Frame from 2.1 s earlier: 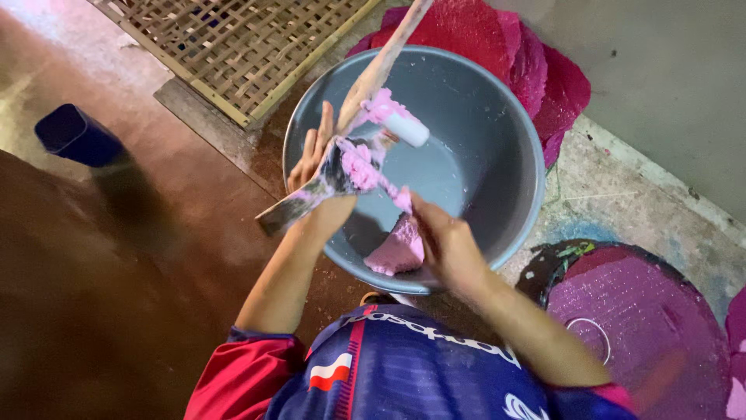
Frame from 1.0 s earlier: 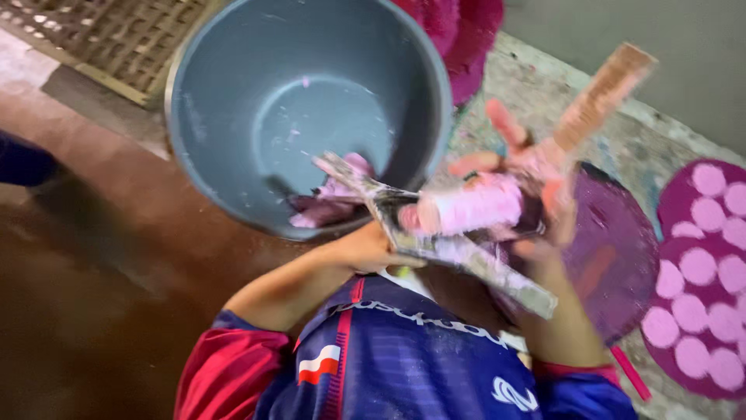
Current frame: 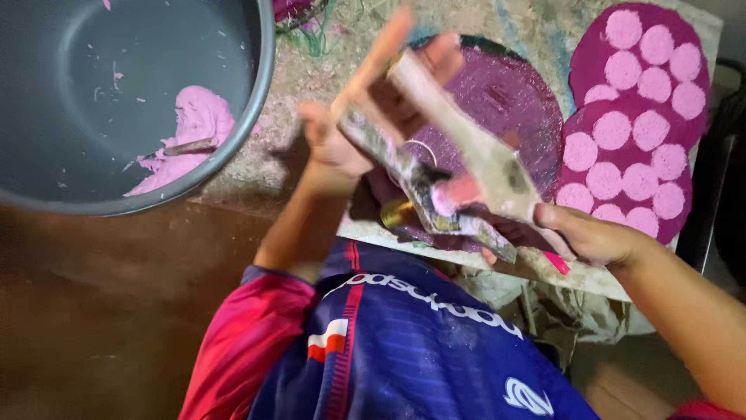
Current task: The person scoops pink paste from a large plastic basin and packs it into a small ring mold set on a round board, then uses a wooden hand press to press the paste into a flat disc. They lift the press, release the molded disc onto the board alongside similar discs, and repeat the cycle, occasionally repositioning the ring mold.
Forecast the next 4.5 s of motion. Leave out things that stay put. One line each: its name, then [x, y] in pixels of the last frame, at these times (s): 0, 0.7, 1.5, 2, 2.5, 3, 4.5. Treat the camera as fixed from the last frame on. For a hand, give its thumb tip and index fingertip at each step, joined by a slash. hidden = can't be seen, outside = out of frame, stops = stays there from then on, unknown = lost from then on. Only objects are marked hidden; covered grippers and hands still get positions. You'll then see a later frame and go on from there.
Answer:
wooden hand press with brass barrel: [457, 181] [432, 152] [430, 151] [451, 142] [518, 137] [595, 166] [448, 89]
white ring mold: [414, 163] [414, 163] [414, 163] [414, 163] [421, 169] [429, 126] [432, 126]
left hand: [311, 116]/[404, 25] [332, 69]/[354, 70] [348, 58]/[368, 68] [369, 49]/[390, 56] [415, 182]/[414, 120] [423, 163]/[427, 85] outside/[384, 18]
right hand: [539, 207]/[479, 224] [482, 175]/[475, 225] [474, 178]/[469, 218] [487, 166]/[484, 202] [551, 200]/[496, 180] [615, 230]/[548, 195] [476, 111]/[480, 133]

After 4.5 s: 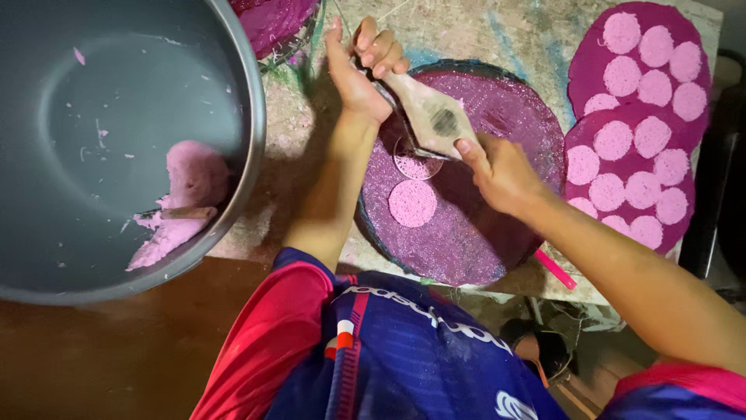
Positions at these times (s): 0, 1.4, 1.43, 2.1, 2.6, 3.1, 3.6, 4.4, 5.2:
wooden hand press with brass barrel: [431, 120] [560, 145] [566, 149] [524, 246] [409, 340] [93, 210] [30, 182] [31, 169] [104, 133]
small wooden spatula: [186, 213] [186, 213] [186, 213] [186, 213] [186, 213] [209, 159] [220, 130] [226, 150] [95, 144]
white ring mold: [417, 155] [412, 144] [410, 143] [449, 72] stops
left hand: [335, 18]/[359, 51] [424, 166]/[401, 105] [424, 165]/[398, 103] [490, 293]/[548, 222] [370, 338]/[381, 311] [104, 266]/[119, 239] [67, 174]/[23, 160] [62, 156]/outside [139, 148]/[90, 105]
right hand: [461, 142]/[468, 158] [574, 214]/[536, 180] [579, 218]/[540, 185] [544, 302]/[560, 257] [460, 347]/[465, 296] [187, 62]/[153, 68] [228, 135]/[233, 132] [248, 165]/[246, 158] [94, 164]/[80, 152]

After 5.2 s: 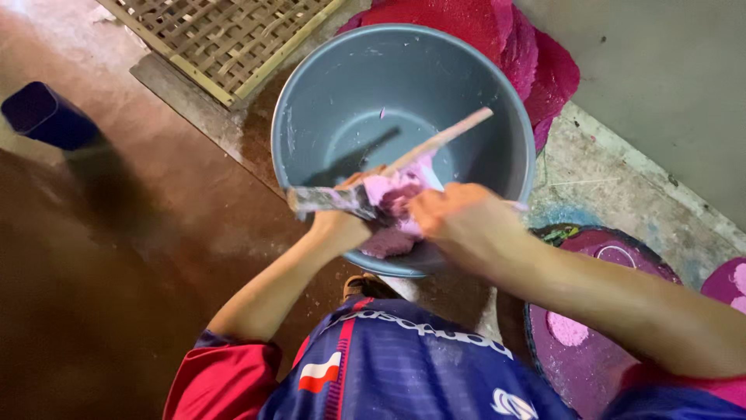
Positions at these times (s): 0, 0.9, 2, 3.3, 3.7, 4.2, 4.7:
wooden hand press with brass barrel: [379, 190] [374, 174] [365, 168] [319, 125] [333, 117] [394, 161] [505, 358]
small wooden spatula: [414, 205] [407, 191] [411, 178] [372, 179] [381, 162] [422, 252] [422, 252]
left hand: [389, 208]/[388, 172] [378, 202]/[387, 165] [375, 186]/[373, 142] [335, 130]/[303, 85] [347, 126]/[315, 83] [370, 210]/[384, 187] [486, 356]/[484, 326]
right hand: [425, 221]/[419, 210] [450, 216]/[445, 203] [472, 196]/[460, 187] [396, 214]/[386, 176] [405, 194]/[398, 162] [462, 198]/[481, 133] [586, 417]/[578, 384]

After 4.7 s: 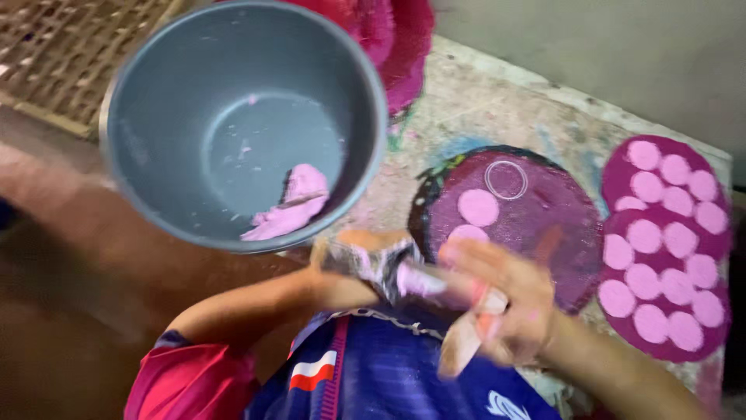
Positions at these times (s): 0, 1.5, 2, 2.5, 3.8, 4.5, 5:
wooden hand press with brass barrel: [414, 282] [596, 289] [592, 296] [520, 275] [486, 219] [498, 215] [600, 258]
white ring mold: [506, 180] [506, 180] [469, 243] stops
left hand: [407, 289]/[403, 263] [422, 258]/[403, 210] [448, 271]/[458, 211] [465, 191]/[500, 179] [431, 144]/[443, 153] [445, 132]/[464, 144] [448, 275]/[469, 212]
right hand: [481, 308]/[459, 279] [568, 370]/[553, 308] [565, 376]/[546, 320] [573, 314]/[516, 323] [516, 254]/[511, 290] [528, 245]/[517, 255] [626, 319]/[570, 273]

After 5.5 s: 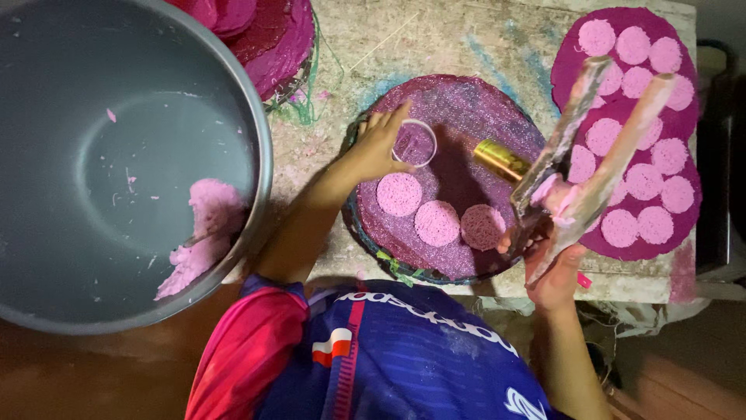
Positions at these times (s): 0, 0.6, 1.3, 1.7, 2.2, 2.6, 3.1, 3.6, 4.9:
wooden hand press with brass barrel: [565, 187] [460, 151] [443, 116] [425, 124] [439, 109] [478, 125] [615, 186] [491, 215] [28, 221]
small wooden spatula: [200, 237] [200, 237] [200, 237] [200, 237] [200, 237] [200, 237] [200, 237] [200, 237] [217, 187]
white ring mold: [413, 142] [417, 149] [417, 149] [417, 149] [417, 149] [422, 141] [430, 110] [453, 91] [453, 91]
left hand: [413, 170]/[407, 99] [360, 54]/[396, 68] [349, 41]/[371, 66] [339, 45]/[357, 67] [349, 34]/[366, 54] [425, 129]/[393, 85] [437, 134]/[407, 65] [509, 248]/[518, 229] [65, 216]/[29, 200]
right hand: [588, 255]/[527, 216] [503, 160]/[487, 204] [474, 131]/[490, 151] [455, 136]/[469, 171] [466, 124]/[481, 143] [511, 159]/[484, 160] [621, 235]/[569, 216] [521, 256]/[546, 223] [259, 210]/[239, 181]

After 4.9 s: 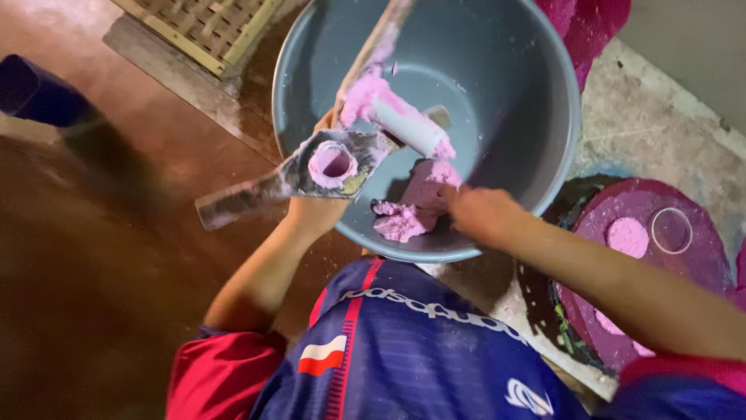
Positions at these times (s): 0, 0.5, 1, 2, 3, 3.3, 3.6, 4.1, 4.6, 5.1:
wooden hand press with brass barrel: [340, 149] [344, 170] [348, 157] [400, 156] [380, 138] [389, 139] [370, 110] [361, 85] [450, 138] [615, 370]
small wooden spatula: [446, 194] [457, 199] [440, 261] [439, 182] [444, 170] [438, 179] [404, 128] [411, 140] [476, 220] [476, 220]
left hand: [367, 161]/[352, 135] [371, 159]/[337, 121] [372, 156]/[341, 110] [405, 192]/[418, 142] [398, 167]/[385, 88] [396, 167]/[391, 89] [380, 120]/[367, 65] [380, 108]/[354, 62] [416, 196]/[437, 171] [573, 359]/[554, 333]
right hand: [453, 228]/[446, 194] [493, 226]/[468, 196] [467, 277]/[445, 257] [460, 209]/[465, 199] [537, 223]/[520, 197] [474, 208]/[463, 182] [442, 190]/[433, 145] [430, 173]/[431, 143] [548, 192]/[559, 121] outside

